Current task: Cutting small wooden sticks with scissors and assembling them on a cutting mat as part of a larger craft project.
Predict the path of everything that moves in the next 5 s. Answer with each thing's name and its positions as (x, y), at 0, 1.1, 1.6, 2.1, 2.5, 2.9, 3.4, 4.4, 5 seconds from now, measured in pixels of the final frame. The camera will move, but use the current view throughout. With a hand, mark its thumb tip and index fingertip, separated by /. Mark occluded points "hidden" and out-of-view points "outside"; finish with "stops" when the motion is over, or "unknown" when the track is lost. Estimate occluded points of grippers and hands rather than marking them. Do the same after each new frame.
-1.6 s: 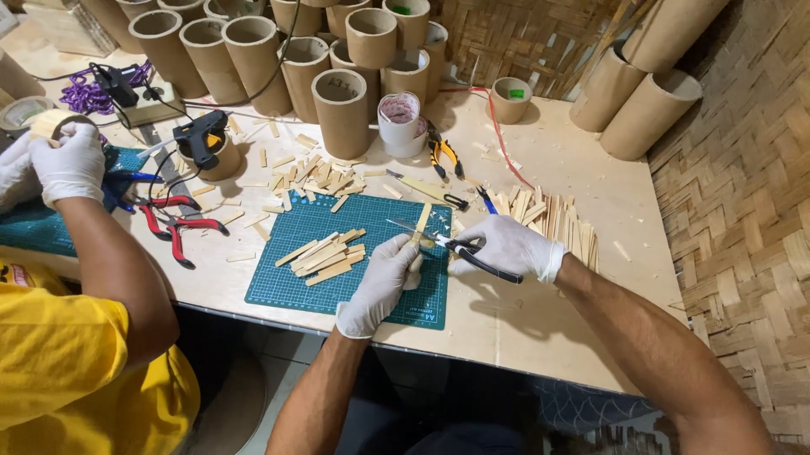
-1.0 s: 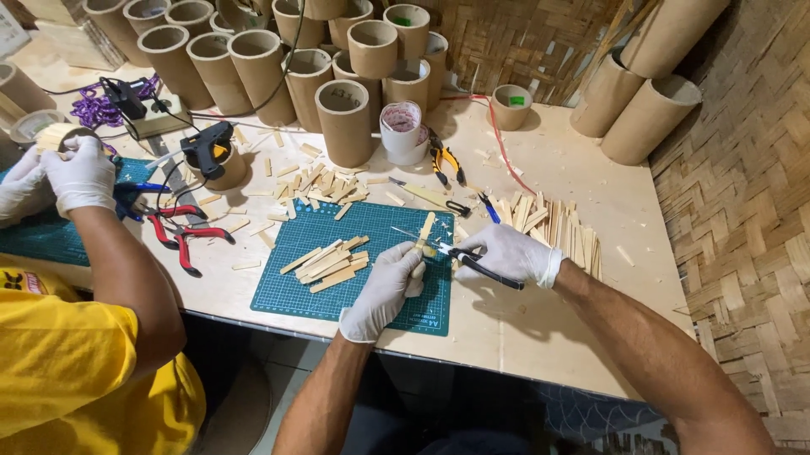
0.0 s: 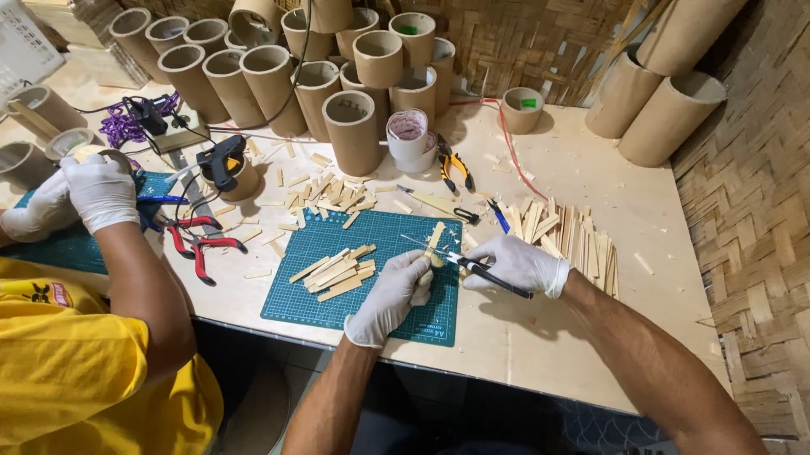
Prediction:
black-handled scissors: (462, 262) (456, 257) (541, 232) (540, 218) (518, 232) (556, 214) (559, 211) (579, 196) (583, 187)
flat wooden stick: (432, 246) (427, 255) (413, 244) hidden hidden hidden hidden hidden hidden
flat wooden stick: hidden hidden hidden hidden hidden hidden (354, 230) (415, 245) (427, 254)
left hand: (433, 258)/(440, 260) (429, 257)/(437, 257) (411, 255)/(423, 245) (329, 265)/(331, 246) (342, 267)/(340, 255) (335, 258)/(334, 259) (352, 243)/(356, 233) (418, 256)/(415, 229) (431, 267)/(429, 244)
right hand: (463, 286)/(460, 274) (456, 281)/(456, 270) (517, 255)/(525, 225) (540, 236)/(548, 222) (523, 250)/(533, 235) (554, 233)/(569, 217) (558, 227)/(571, 217) (570, 215)/(586, 208) (570, 214)/(588, 195)

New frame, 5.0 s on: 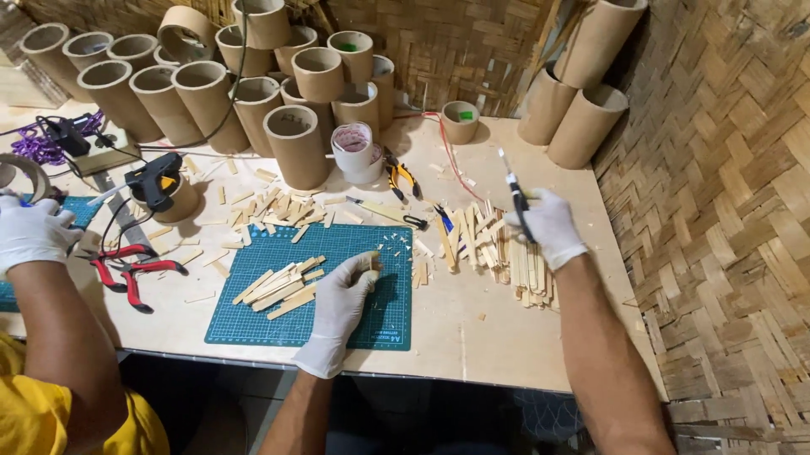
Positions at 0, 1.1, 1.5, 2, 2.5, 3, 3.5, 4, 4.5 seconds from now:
black-handled scissors: (514, 187) (350, 231) (345, 220) (342, 213) (339, 211) (356, 201) (359, 220) (377, 226) (381, 232)
flat wooden stick: (375, 260) (379, 275) (371, 264) (358, 257) (356, 256) (355, 247) (359, 245) (367, 260) (371, 257)
left hand: (380, 272)/(376, 250) (389, 282)/(388, 272) (385, 271)/(381, 262) (368, 262)/(367, 265) (365, 262)/(364, 254) (366, 260)/(363, 248) (371, 251)/(369, 249) (374, 263)/(374, 263) (375, 264)/(384, 262)
right hand: (505, 213)/(519, 195) (371, 245)/(344, 218) (355, 234)/(332, 205) (355, 228)/(336, 196) (348, 230)/(332, 199) (351, 226)/(346, 188) (356, 246)/(357, 218) (363, 254)/(365, 218) (366, 258)/(370, 221)

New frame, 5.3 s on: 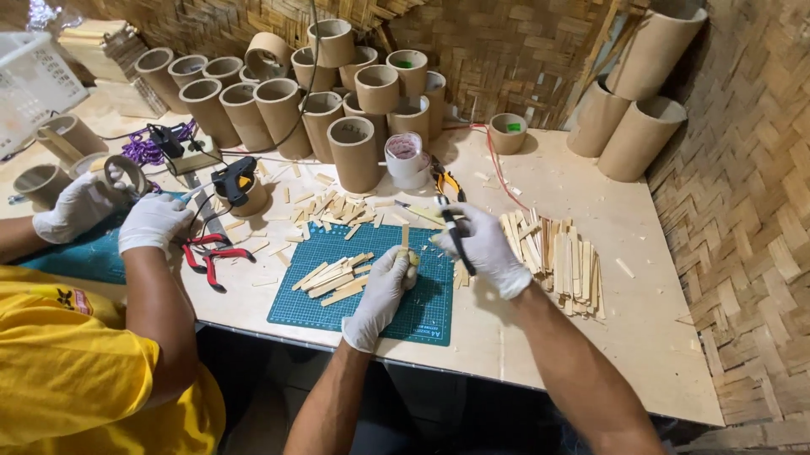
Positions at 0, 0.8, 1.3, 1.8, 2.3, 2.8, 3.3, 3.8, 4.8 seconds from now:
black-handled scissors: (449, 219) (435, 233) (432, 239) (490, 240) (466, 281) (456, 275) (454, 273) (452, 272) (571, 196)
flat wooden stick: (405, 245) (419, 252) (424, 256) (421, 248) (432, 254) (427, 256) (427, 253) (426, 253) hidden
left hand: (406, 248)/(416, 257) (429, 263)/(433, 259) (435, 266)/(432, 264) (427, 262)/(436, 263) (433, 274)/(440, 273) (432, 278)/(427, 280) (433, 271)/(421, 277) (430, 269)/(420, 277) (341, 271)/(338, 258)
right hand: (432, 241)/(439, 211) (419, 256)/(431, 222) (421, 262)/(424, 228) (480, 273)/(478, 242) (460, 309)/(457, 285) (456, 305)/(453, 282) (452, 299)/(449, 279) (455, 296)/(447, 278) (563, 216)/(567, 199)

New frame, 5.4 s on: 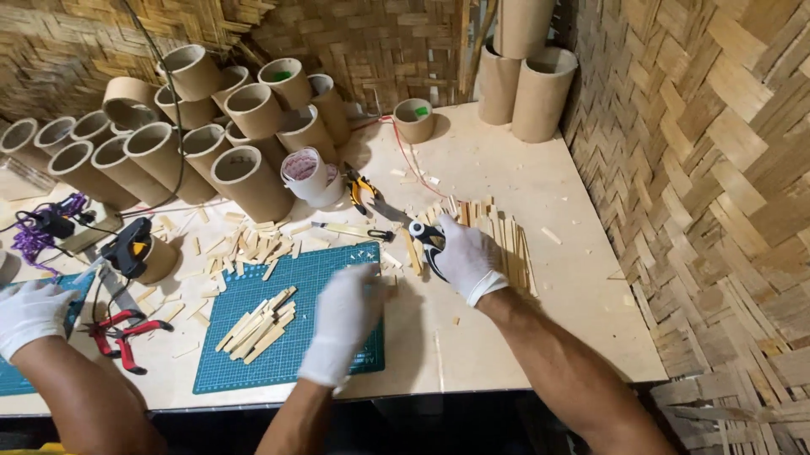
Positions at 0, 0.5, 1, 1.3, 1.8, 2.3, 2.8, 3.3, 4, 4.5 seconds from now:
black-handled scissors: (420, 233) (440, 210) (461, 198) (452, 206) (438, 209) (427, 217) (416, 226) (396, 240) stops
flat wooden stick: hidden hidden (404, 224) (414, 278) hidden hidden hidden hidden hidden hidden
left hand: (392, 291)/(382, 271) (410, 257)/(406, 251) (414, 259)/(411, 256) (424, 277)/(422, 270) (268, 324)/(257, 323) (254, 322)/(253, 326) (233, 315)/(234, 315) (242, 322)/(235, 311) (256, 328)/(254, 324) (237, 327)/(237, 320)
right hand: (430, 247)/(436, 231) (448, 228)/(449, 213) (444, 224)/(457, 199) (444, 220)/(445, 207) (427, 238)/(438, 212) (413, 248)/(426, 217) (402, 259)/(410, 227) (385, 274)/(388, 237) stops

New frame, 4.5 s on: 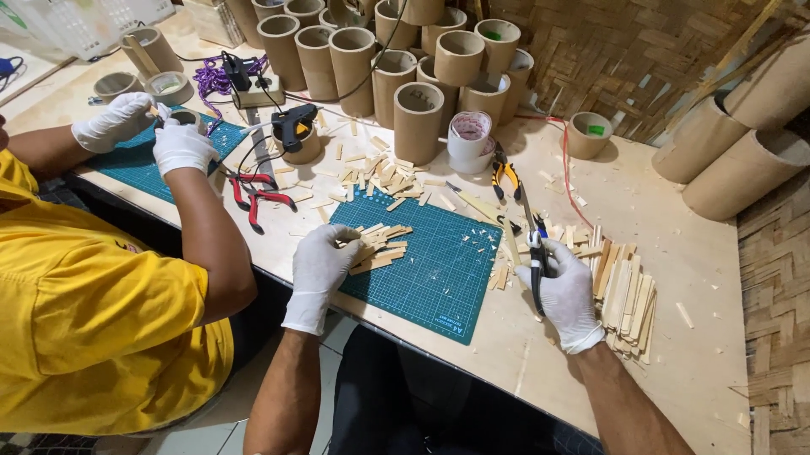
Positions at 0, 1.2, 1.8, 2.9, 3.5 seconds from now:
black-handled scissors: (535, 245) (478, 225) (473, 224) (475, 217) (484, 218)
left hand: (358, 240)/(358, 234) (461, 251)/(461, 236) (463, 252)/(458, 239) (467, 251)/(457, 247) (458, 249)/(470, 255)
right hand: (515, 269)/(534, 239) (446, 248)/(468, 213) (450, 248)/(469, 206) (451, 240)/(471, 199) (457, 244)/(473, 210)

